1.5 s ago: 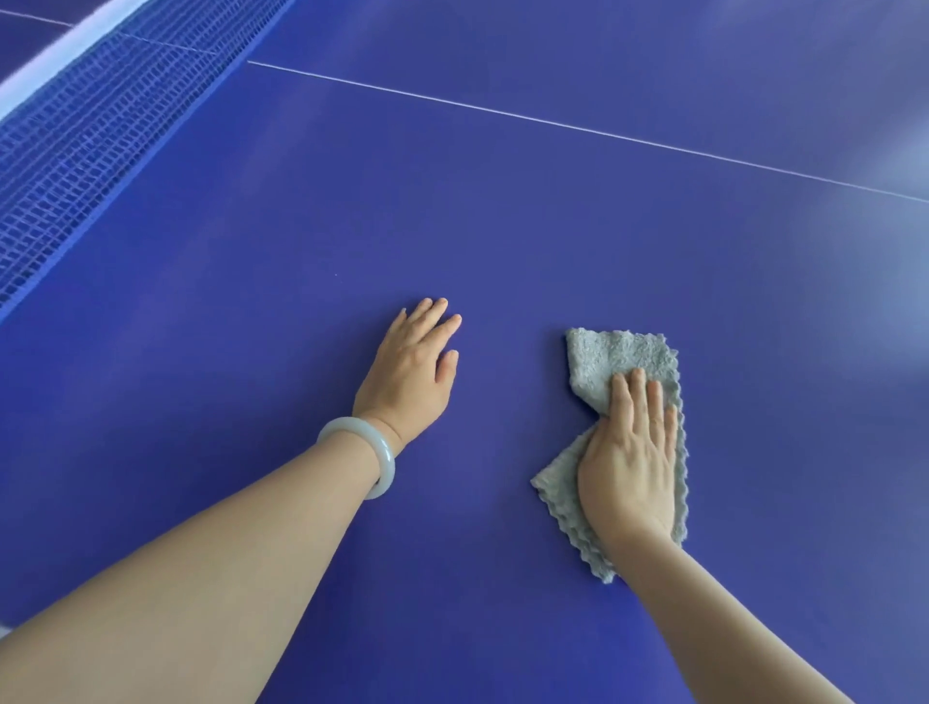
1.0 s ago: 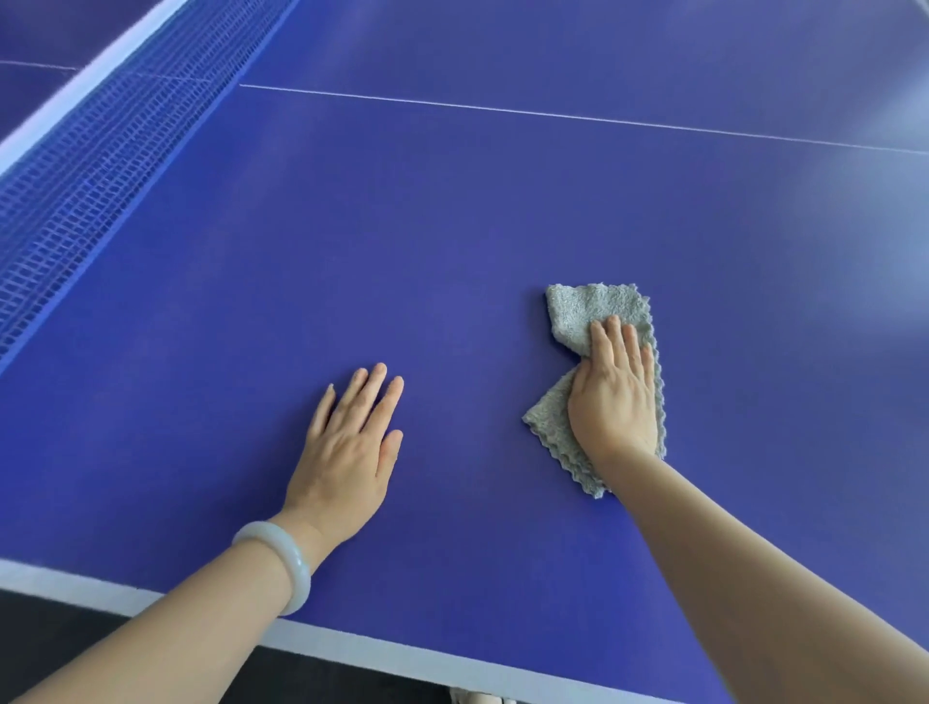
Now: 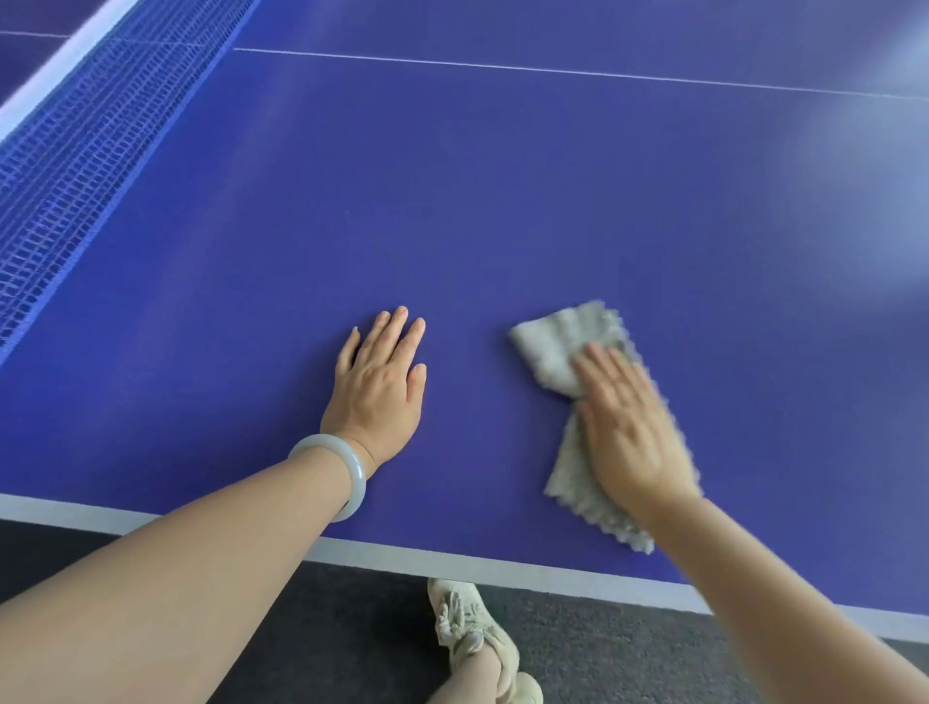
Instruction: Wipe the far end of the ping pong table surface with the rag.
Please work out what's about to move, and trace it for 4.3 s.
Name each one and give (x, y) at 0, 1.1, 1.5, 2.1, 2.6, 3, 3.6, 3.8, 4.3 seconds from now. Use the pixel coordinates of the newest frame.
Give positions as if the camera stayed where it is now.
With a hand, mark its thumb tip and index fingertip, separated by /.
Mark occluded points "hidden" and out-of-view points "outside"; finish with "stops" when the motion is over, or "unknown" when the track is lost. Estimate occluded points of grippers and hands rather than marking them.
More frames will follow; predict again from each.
gray rag with scalloped edges: (605, 418) (390, 454) (412, 426) (400, 407) (380, 411) (257, 453) (322, 464) (192, 466) (254, 464)
left hand: (412, 362)/(413, 317) (297, 359)/(309, 326) (387, 427)/(387, 375) (333, 455)/(343, 378) (397, 397)/(388, 342) (287, 443)/(261, 389) (351, 464)/(321, 402) (209, 457)/(174, 409) (275, 477)/(255, 418)
right hand: (594, 398)/(585, 358) (409, 396)/(400, 359) (470, 360)/(489, 322) (458, 358)/(493, 322) (446, 359)/(462, 315) (419, 380)/(422, 332) (400, 370)/(426, 334) (312, 404)/(327, 351) (325, 401)/(315, 361)

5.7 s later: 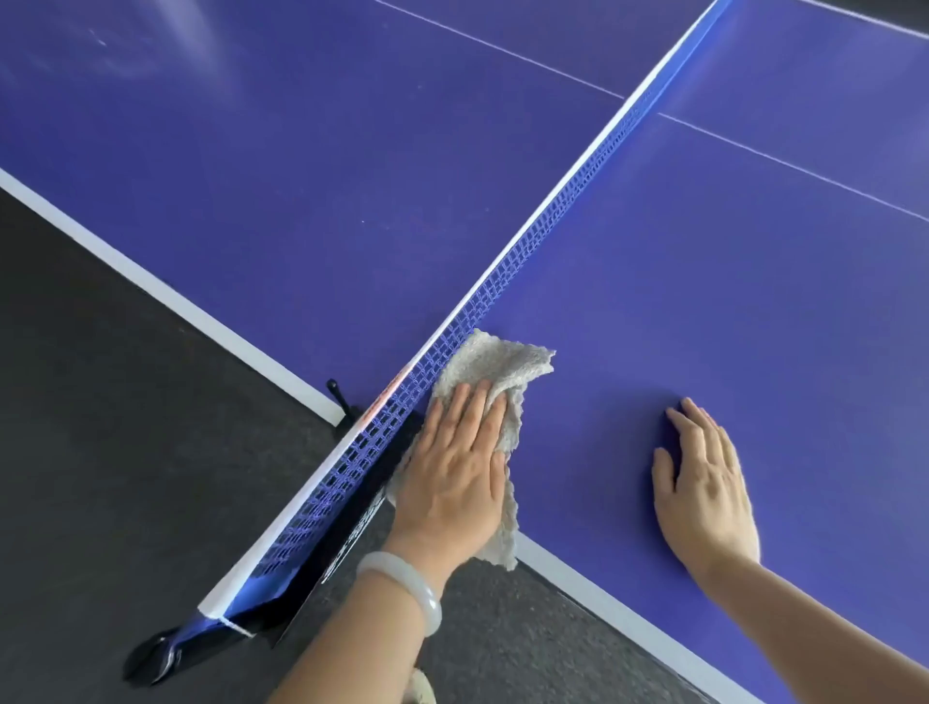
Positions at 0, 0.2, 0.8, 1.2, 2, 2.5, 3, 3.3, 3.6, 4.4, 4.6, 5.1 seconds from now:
gray rag with scalloped edges: (467, 440) (461, 437) (489, 383) (544, 422) (601, 357) (582, 356) (591, 331) (611, 281) (710, 316) (629, 381) (694, 389) (744, 380)
left hand: (496, 445)/(493, 389) (486, 451)/(484, 397) (513, 369)/(506, 320) (580, 412)/(570, 358) (527, 332)/(516, 293) (519, 334)/(516, 292) (520, 334)/(515, 295) (518, 338)/(512, 299) (519, 335)/(514, 294) (515, 340)/(509, 301) (517, 339)/(510, 303) (603, 308)/(594, 274)
right hand: (666, 455)/(676, 415) (663, 457)/(674, 417) (660, 458)/(672, 418) (657, 457)/(668, 418) (659, 459)/(664, 420) (567, 308)/(579, 272) (551, 308)/(528, 281) (593, 248)/(598, 214) (699, 288)/(686, 254) (617, 358)/(615, 309) (688, 360)/(671, 316) (730, 336)/(724, 307)

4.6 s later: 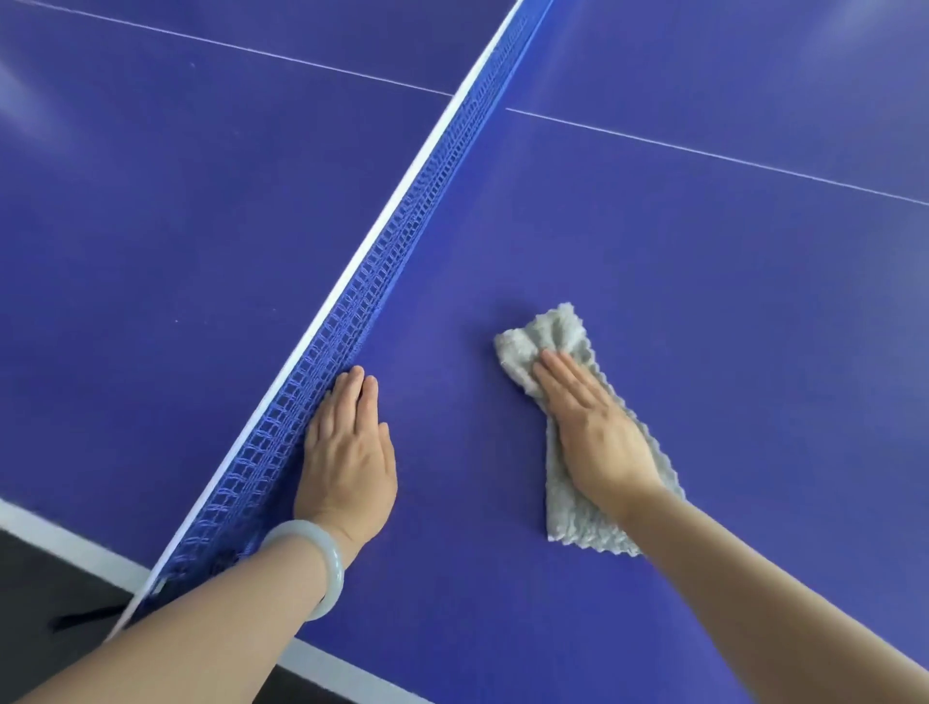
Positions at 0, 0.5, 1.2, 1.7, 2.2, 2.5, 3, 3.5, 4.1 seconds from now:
gray rag with scalloped edges: (584, 433) (636, 408) (620, 363) (623, 380) (572, 339) (589, 282) (577, 284) (517, 228) (516, 190)
left hand: (377, 426)/(366, 382) (466, 367)/(452, 327) (487, 334)/(469, 299) (491, 333)/(473, 299) (493, 327)/(473, 305) (494, 325)/(469, 299) (462, 256)/(445, 228) (458, 266)/(447, 242) (462, 260)/(448, 241)
right hand: (568, 406)/(542, 358) (609, 367)/(600, 332) (578, 327)/(588, 285) (602, 349)/(590, 298) (550, 312)/(532, 266) (557, 246)/(552, 214) (539, 264)/(515, 237) (473, 203)/(457, 180) (474, 160)/(469, 144)

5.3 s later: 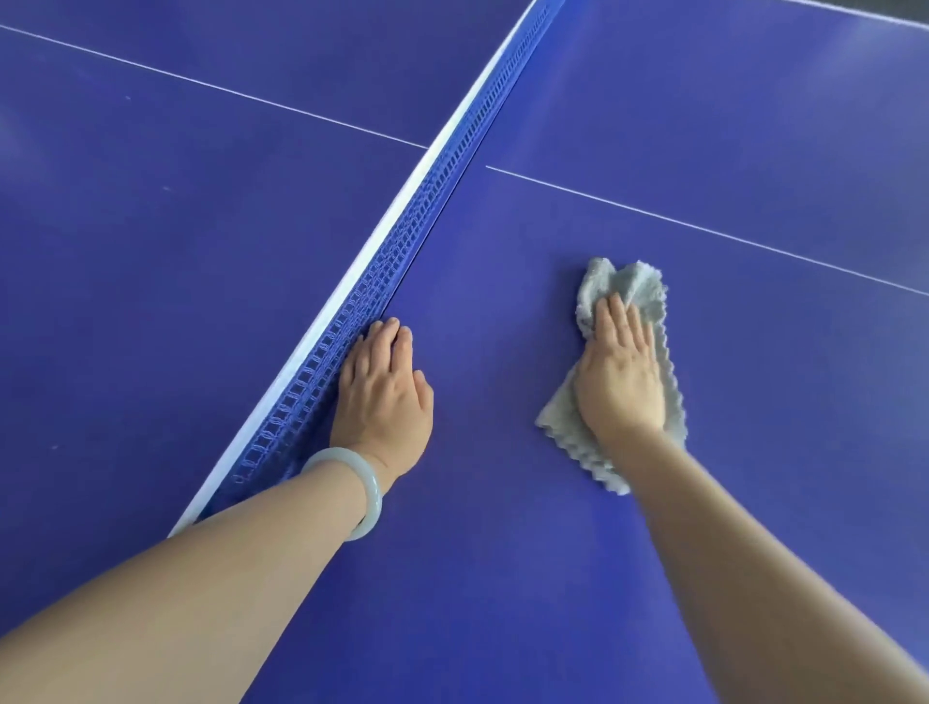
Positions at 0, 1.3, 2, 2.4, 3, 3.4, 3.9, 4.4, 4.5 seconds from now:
gray rag with scalloped edges: (621, 373) (751, 511) (803, 555) (777, 614) (888, 558) (928, 444) outside outside outside
left hand: (411, 375)/(402, 334) (617, 456)/(606, 397) (613, 455)/(609, 398) (613, 454)/(609, 397) (692, 455)/(698, 415) (758, 444)/(733, 392) (757, 440)/(733, 391) (726, 430)/(728, 384) (733, 430)/(736, 384)
right hand: (602, 343)/(611, 298) (711, 476)/(712, 418) (777, 520)/(766, 458) (747, 594)/(720, 519) (862, 509)/(866, 454) (906, 407)/(922, 359) outside (922, 573)/(908, 495) outside

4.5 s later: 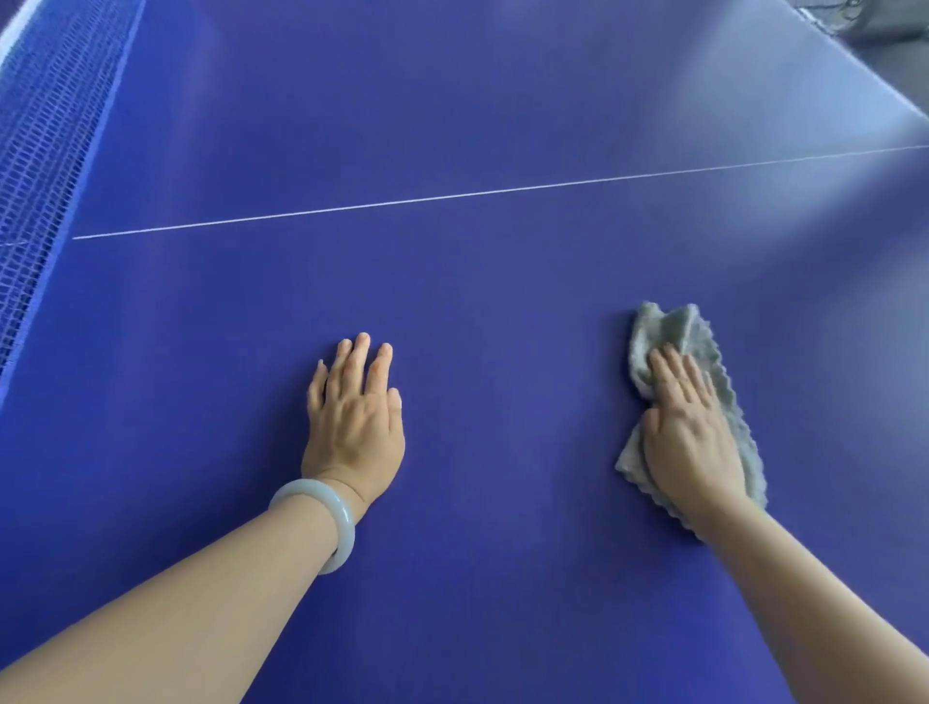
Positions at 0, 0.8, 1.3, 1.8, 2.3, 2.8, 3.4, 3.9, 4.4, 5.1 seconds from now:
gray rag with scalloped edges: (688, 417) (674, 539) (753, 522) (858, 554) (805, 484) (759, 411) (903, 403) (882, 371) (836, 324) (847, 263)
left hand: (385, 390)/(379, 346) (374, 396)/(379, 349) (367, 406)/(371, 357) (694, 440)/(669, 383) (697, 435)/(660, 389) (682, 436)/(650, 394) (677, 438)/(660, 401) (733, 364)/(707, 332) (741, 359)/(702, 332) (732, 360)/(697, 329)
right hand: (664, 412)/(661, 352) (640, 525)/(662, 462) (718, 501)/(712, 445) (821, 545)/(787, 489) (771, 485)/(727, 430) (728, 416)/(709, 360) (872, 387)/(858, 342) (847, 376)/(798, 352) (808, 327)/(783, 290) (826, 251)/(822, 221)

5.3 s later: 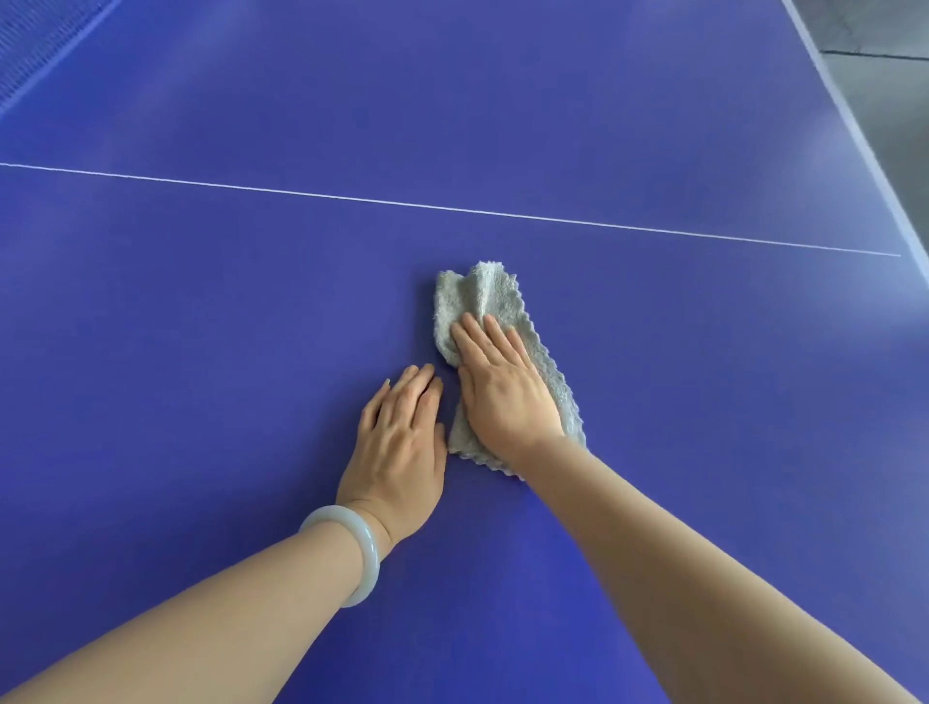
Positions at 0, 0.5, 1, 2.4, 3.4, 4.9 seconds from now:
gray rag with scalloped edges: (502, 372) (719, 516) (918, 582) outside outside outside
left hand: (433, 428)/(430, 382) (430, 432)/(428, 390) (683, 476)/(684, 416) (666, 463)/(672, 427) outside outside
right hand: (467, 363)/(461, 321) (686, 492)/(692, 439) (883, 541)/(899, 491) outside outside outside

